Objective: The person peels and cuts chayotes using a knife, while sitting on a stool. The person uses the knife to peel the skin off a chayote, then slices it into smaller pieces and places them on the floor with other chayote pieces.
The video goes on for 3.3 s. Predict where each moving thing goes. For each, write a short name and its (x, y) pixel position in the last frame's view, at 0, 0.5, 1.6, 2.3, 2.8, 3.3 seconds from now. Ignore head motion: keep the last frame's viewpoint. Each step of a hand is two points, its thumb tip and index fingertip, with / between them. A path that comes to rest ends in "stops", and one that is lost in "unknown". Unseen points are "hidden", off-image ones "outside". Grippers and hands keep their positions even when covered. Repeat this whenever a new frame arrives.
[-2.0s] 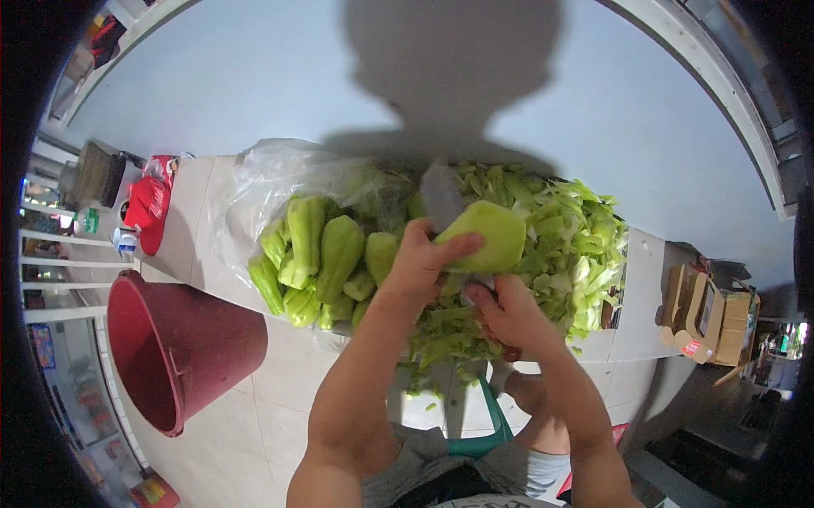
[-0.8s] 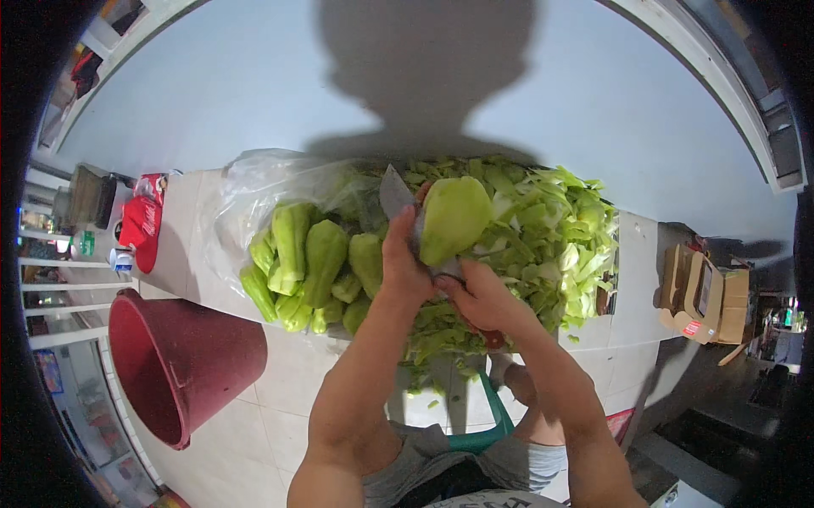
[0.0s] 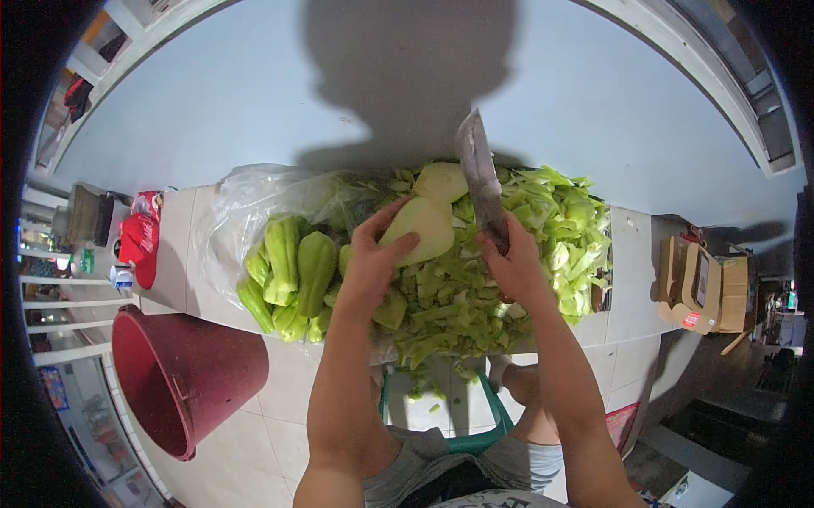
large knife with reddish handle: (483, 188) (496, 187) (523, 187) (529, 184) (442, 221) (445, 225)
peeled chayote half: (418, 231) (434, 248) (431, 239) (389, 228) (380, 222) (380, 222)
left hand: (419, 238)/(410, 203) (424, 246)/(433, 218) (408, 244)/(428, 205) (362, 205)/(390, 195) (332, 201)/(381, 186) (334, 199)/(384, 186)
right hand: (479, 237)/(495, 232) (464, 252)/(485, 231) (471, 246)/(490, 227) (484, 238)/(503, 225) (458, 264)/(469, 261) (458, 267)/(466, 264)

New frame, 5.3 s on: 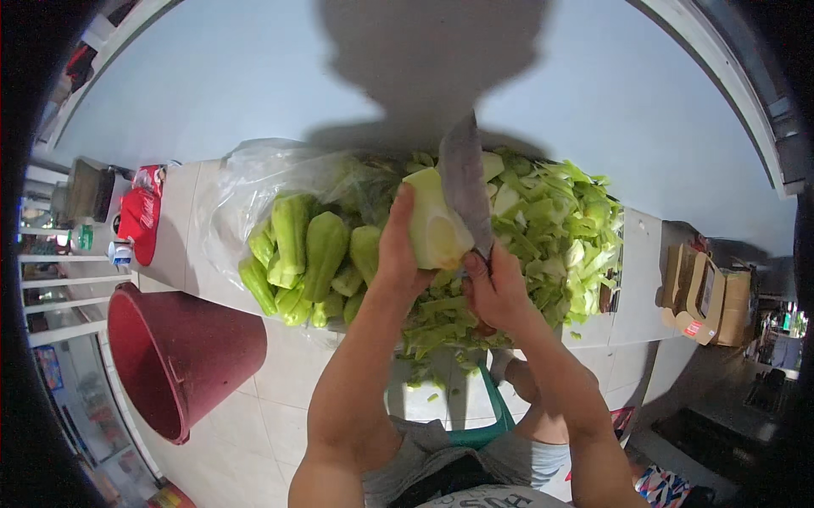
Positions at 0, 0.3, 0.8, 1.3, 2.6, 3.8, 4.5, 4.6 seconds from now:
large knife with reddish handle: (469, 197) (467, 197) (469, 196) (465, 193) (467, 195) (389, 225) (398, 214) (399, 214)
peeled chayote half: (434, 221) (434, 216) (432, 218) (438, 225) (442, 223) (407, 210) (423, 213) (421, 213)
left hand: (402, 185)/(436, 189) (389, 185)/(428, 181) (395, 182)/(433, 182) (406, 186)/(447, 187) (417, 186)/(451, 191) (369, 205)/(392, 179) (380, 203)/(410, 187) (373, 199)/(405, 185)
right hand: (464, 256)/(466, 251) (466, 250)/(472, 257) (460, 258)/(465, 258) (458, 258)/(464, 245) (452, 258)/(460, 249) (449, 284)/(448, 270) (447, 273)/(449, 261) (449, 276)/(451, 263)

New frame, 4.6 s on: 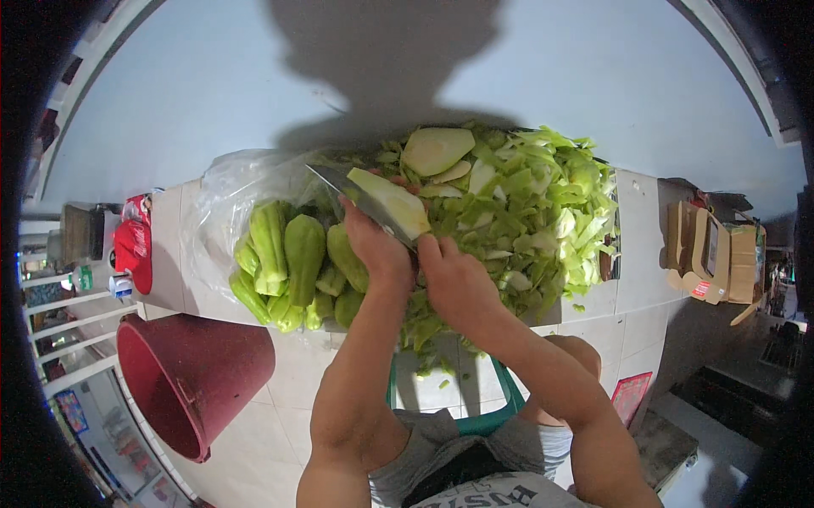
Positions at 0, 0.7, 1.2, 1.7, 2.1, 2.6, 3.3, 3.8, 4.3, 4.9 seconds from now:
large knife with reddish handle: (369, 207) (386, 197) (408, 182) (474, 152) (463, 162) (425, 195) (427, 175) (437, 183) (480, 160) (435, 163)
peeled chayote half: (390, 203) (387, 199) (376, 181) (379, 192) (367, 191) (362, 195) (396, 207) (394, 180) (380, 196) (400, 187)
left hand: (338, 196)/(371, 176) (344, 185)/(373, 165) (386, 187)/(372, 157) (341, 172)/(370, 149) (315, 172)/(362, 145) (316, 174)/(361, 148) (363, 181)/(409, 161) (391, 177)/(403, 163) (333, 178)/(375, 159) (454, 202)/(394, 162)
right hand: (429, 264)/(429, 250) (433, 259)/(433, 234) (444, 249)/(435, 212) (478, 220)/(481, 200) (478, 223)/(482, 219) (449, 243)/(455, 242) (438, 236)/(441, 233) (434, 231)/(445, 235) (454, 218)/(476, 223) (475, 223)/(485, 206)

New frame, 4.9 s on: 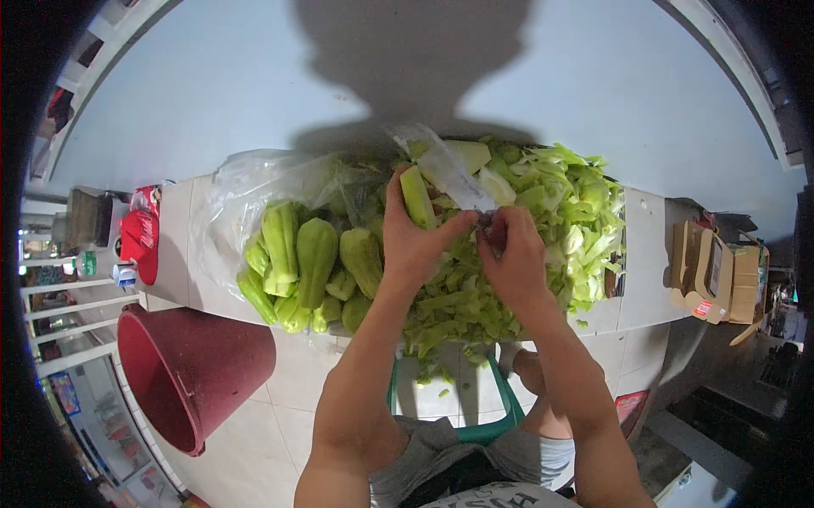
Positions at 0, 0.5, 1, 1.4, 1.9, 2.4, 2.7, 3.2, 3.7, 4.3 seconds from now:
large knife with reddish handle: (452, 175) (447, 210) (465, 193) (468, 179) (503, 165) (525, 153) (527, 153) (529, 163) (512, 164) (475, 196)
peeled chayote half: (417, 197) (354, 186) (380, 196) (367, 204) (224, 332) hidden hidden hidden hidden hidden
peeled chayote half: (468, 155) (468, 155) (468, 155) (468, 155) (468, 155) (468, 155) (468, 155) (466, 156) (450, 150) (421, 193)
left hand: (469, 215)/(412, 172) (390, 177)/(346, 170) (360, 166)/(373, 162) (329, 181)/(372, 166) (198, 337)/(210, 314) (155, 381)/(158, 365) (345, 218)/(336, 191) (451, 175)/(431, 139) (438, 162)/(416, 148) (376, 179)/(415, 169)
right hand: (487, 237)/(499, 220) (497, 260)/(507, 247) (516, 252)/(525, 239) (510, 241)/(522, 227) (528, 226)/(543, 216) (544, 218)/(560, 213) (552, 219)/(565, 211) (557, 227)/(568, 217) (544, 229)/(555, 219) (496, 254)/(501, 248)

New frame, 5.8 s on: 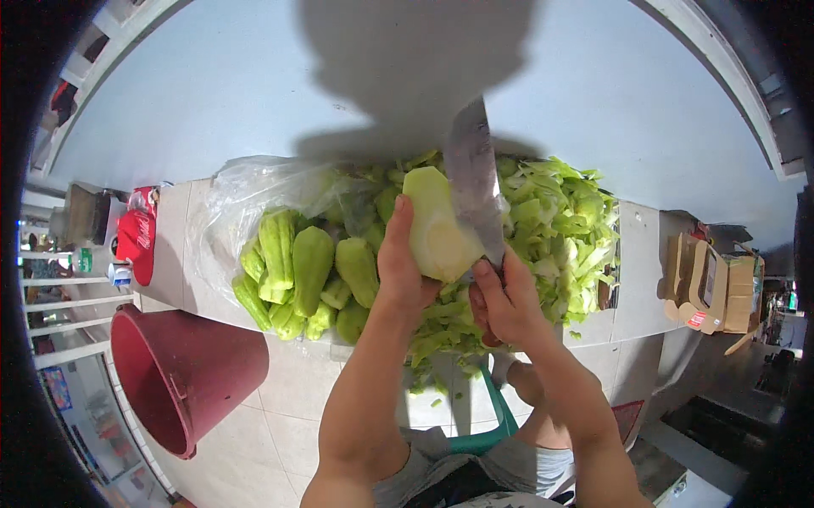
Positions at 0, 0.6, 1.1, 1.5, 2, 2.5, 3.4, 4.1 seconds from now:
large knife with reddish handle: (477, 190) (481, 190) (476, 187) (443, 216) (452, 209) (458, 194) (414, 233) (394, 257)
peeled chayote half: (439, 225) (438, 223) (440, 220) (400, 211) (411, 211) (428, 218) (395, 224) (399, 225)
left hand: (394, 196)/(436, 191) (395, 196)/(437, 190) (401, 192)/(442, 187) (352, 189)/(390, 174) (365, 186)/(403, 175) (388, 187)/(428, 179) (346, 207)/(387, 179) (358, 223)/(374, 182)
right hand: (478, 262)/(469, 257) (473, 259)/(464, 254) (476, 252)/(468, 254) (455, 275)/(455, 277) (455, 271)/(456, 277) (461, 254)/(462, 264) (468, 292)/(473, 275) (453, 310)/(453, 288)

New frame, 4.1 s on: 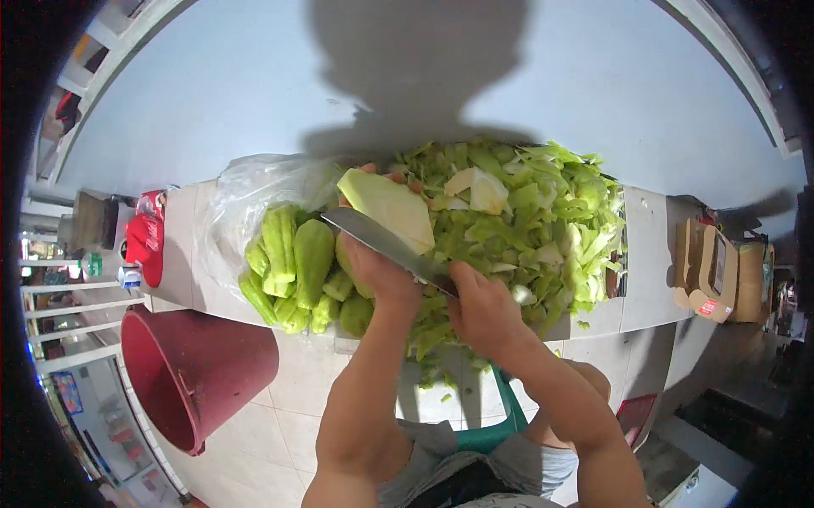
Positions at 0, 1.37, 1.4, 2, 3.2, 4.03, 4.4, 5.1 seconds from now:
large knife with reddish handle: (390, 246) (381, 222) (380, 223) (383, 213) (419, 182) (454, 197) (438, 200) (451, 179)
peeled chayote half: (388, 210) (394, 207) (393, 208) (404, 206) (401, 192) (376, 195) (386, 200) (422, 211)
left hand: (350, 211)/(366, 172) (347, 198)/(384, 174) (344, 199)/(383, 174) (352, 194)/(394, 176) (419, 222)/(379, 153) (332, 178)/(377, 143) (328, 174)/(378, 149) (376, 183)/(421, 178)
right hand: (451, 299)/(451, 275) (436, 283)/(440, 265) (436, 284)/(439, 265) (440, 280)/(442, 261) (457, 262)/(440, 220) (465, 249)/(465, 264) (451, 257)/(456, 268) (450, 254)/(441, 264)

